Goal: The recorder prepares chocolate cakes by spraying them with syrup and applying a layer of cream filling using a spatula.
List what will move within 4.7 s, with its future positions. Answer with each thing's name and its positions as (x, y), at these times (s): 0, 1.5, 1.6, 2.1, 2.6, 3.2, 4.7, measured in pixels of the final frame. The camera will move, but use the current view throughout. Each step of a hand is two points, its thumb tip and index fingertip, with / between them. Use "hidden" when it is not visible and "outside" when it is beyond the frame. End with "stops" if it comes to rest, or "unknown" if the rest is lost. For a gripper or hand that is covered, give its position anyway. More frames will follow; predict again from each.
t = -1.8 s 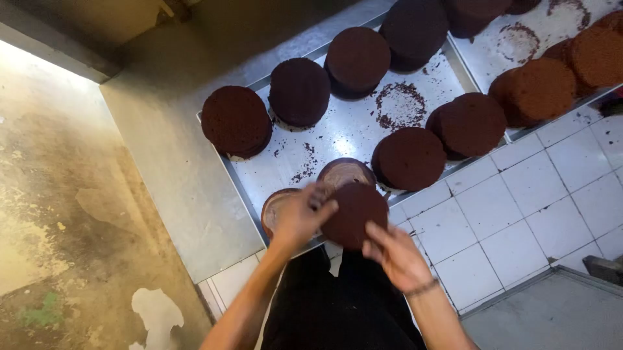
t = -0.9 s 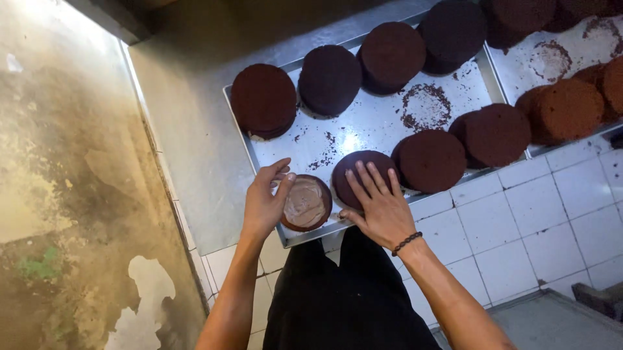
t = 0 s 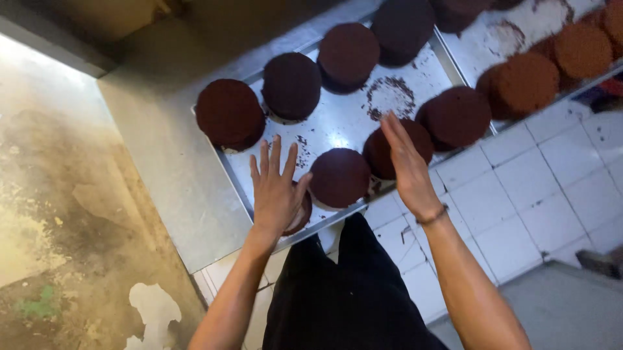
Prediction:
round chocolate cake layer: (229, 112) (237, 144) (257, 186) (254, 220) (301, 201) (315, 204) (315, 204)
metal tray of round cakes: (336, 124) (336, 124) (336, 124) (336, 124) (336, 124) (336, 124) (328, 153)
left hand: (311, 176)/(294, 146) (223, 144)/(210, 131) (241, 183)/(235, 171) (215, 213)/(217, 197) (205, 235)/(204, 223) (272, 255)/(258, 225) (241, 225)/(237, 225)
right hand: (402, 146)/(386, 120) (276, 151)/(282, 127) (295, 186)/(297, 160) (272, 244)/(268, 207) (261, 249)/(255, 207) (289, 193)/(285, 154) (401, 226)/(388, 214)

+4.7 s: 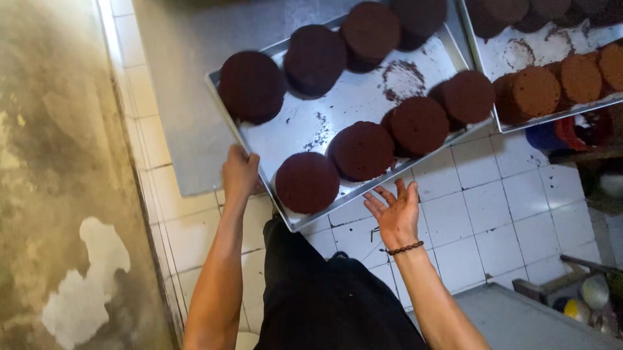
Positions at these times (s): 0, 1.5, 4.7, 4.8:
metal tray of round cakes: (349, 115) (371, 95) hidden (328, 128)
left hand: (254, 155)/(248, 156) (327, 270)/(332, 260) unknown
right hand: (416, 182)/(397, 179) (453, 153)/(435, 132) outside outside

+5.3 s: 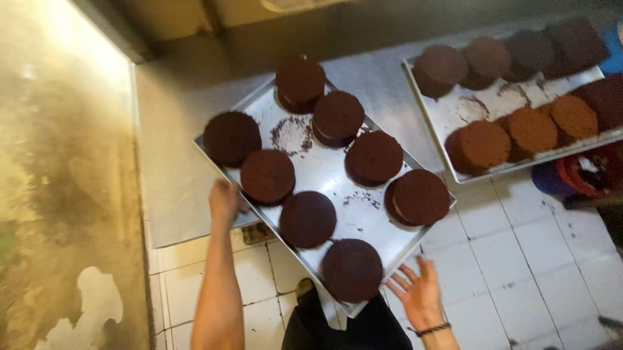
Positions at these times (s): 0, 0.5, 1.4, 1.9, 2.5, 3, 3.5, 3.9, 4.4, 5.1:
metal tray of round cakes: (326, 180) (298, 187) (294, 178) (291, 172) (320, 166) stops
metal tray of round and square cakes: (516, 102) (516, 102) (516, 102) (516, 102) (501, 112) (531, 137) (514, 167) (513, 154) (527, 116) (470, 129)
left hand: (235, 183)/(232, 187) (246, 264)/(248, 262) (187, 275)/(196, 265) (288, 179)/(286, 170) (403, 115)/(387, 114) (442, 197)/(433, 199) (497, 261)/(495, 261) (547, 225)/(549, 224) outside (459, 172)/(448, 170)
right hand: (425, 259)/(412, 255) (464, 193)/(443, 187) (453, 208)/(438, 209) (537, 213)/(529, 211) (596, 164)/(571, 168) (622, 162)/(599, 167) outside/(598, 136) outside (620, 204)/(606, 206) outside

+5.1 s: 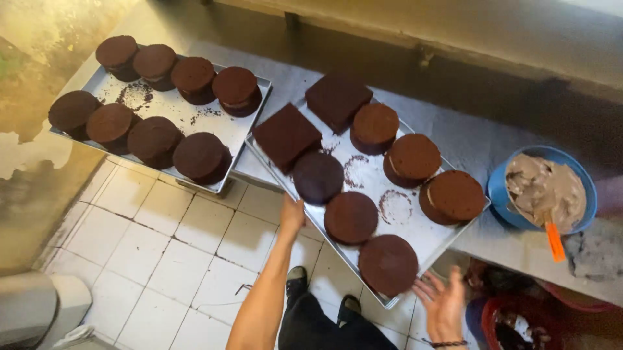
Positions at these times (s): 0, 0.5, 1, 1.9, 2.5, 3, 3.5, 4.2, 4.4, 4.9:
metal tray of round and square cakes: (365, 185) (372, 174) stops
small dark round cake layer: (73, 110) (73, 110) (73, 110) (73, 110) (78, 104) (56, 95) (71, 107) (70, 103) (68, 102) (72, 106)
left hand: (300, 199)/(295, 193) (329, 221)/(332, 221) (179, 191)/(173, 189) (146, 184)/(156, 188) (67, 98)/(68, 90) (36, 108)/(45, 95) (48, 115)/(54, 97) (48, 103)/(45, 83) (52, 113)/(52, 95) (51, 108)/(52, 88)
right hand: (457, 269)/(455, 269) (505, 223)/(487, 222) (446, 262)/(440, 258) unknown

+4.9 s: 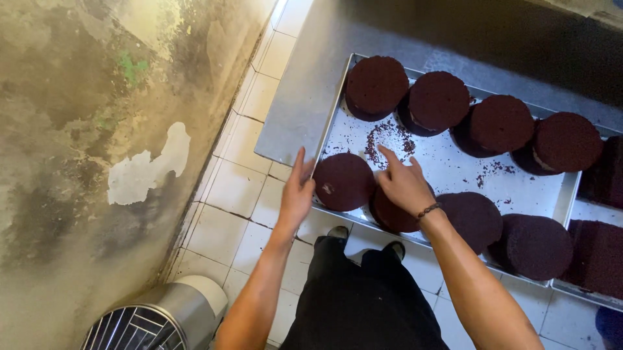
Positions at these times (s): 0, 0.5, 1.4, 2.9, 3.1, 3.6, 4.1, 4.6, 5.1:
small dark round cake layer: (344, 182) (344, 184) (343, 184) (380, 85) stops
brown round cake layer: (399, 206) (399, 206) (399, 206) (409, 207) (414, 207) (406, 207) (446, 103) stops
left hand: (312, 183)/(301, 151) (309, 181)/(305, 152) (327, 185)/(311, 158) (385, 233)/(403, 215) (377, 206)/(384, 183) (387, 211)/(379, 179) (437, 97)/(425, 80) (473, 214)/(468, 192) (437, 245)/(466, 233)
right hand: (383, 176)/(377, 148) (378, 175)/(376, 149) (375, 179)/(373, 152) (438, 237)/(429, 217) (461, 223)/(461, 202) (434, 208)/(440, 187) (482, 102)/(487, 101) (493, 228)/(497, 197) (494, 272)/(494, 249)

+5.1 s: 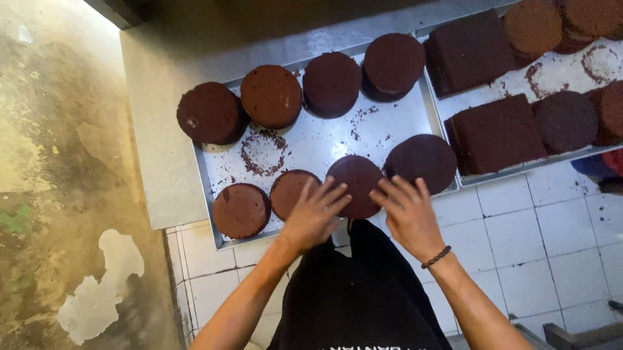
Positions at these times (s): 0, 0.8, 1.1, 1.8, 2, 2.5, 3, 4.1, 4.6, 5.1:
dark round cake layer: (354, 186) (356, 182) (355, 176) (338, 80) stops
dark round cake layer: (423, 164) (423, 164) (423, 164) (427, 166) (433, 164) (437, 164) (430, 165) (427, 159) (411, 55) (402, 60)
left hand: (334, 218)/(349, 194) (324, 172)/(328, 143) (340, 161)/(332, 132) (418, 153)/(408, 131) (426, 156)/(417, 138) (393, 176)/(415, 164) (397, 146)/(403, 121) (410, 137)/(409, 109) (427, 71)/(427, 51) (503, 110)/(490, 96)
right hand: (388, 212)/(373, 195) (391, 213)/(391, 195) (384, 194)/(383, 176) (452, 169)/(463, 157) (449, 176)/(463, 164) (470, 190)/(471, 170) (441, 204)/(442, 199) (449, 171)/(450, 162) (458, 121)/(453, 110) (528, 174)/(520, 162)

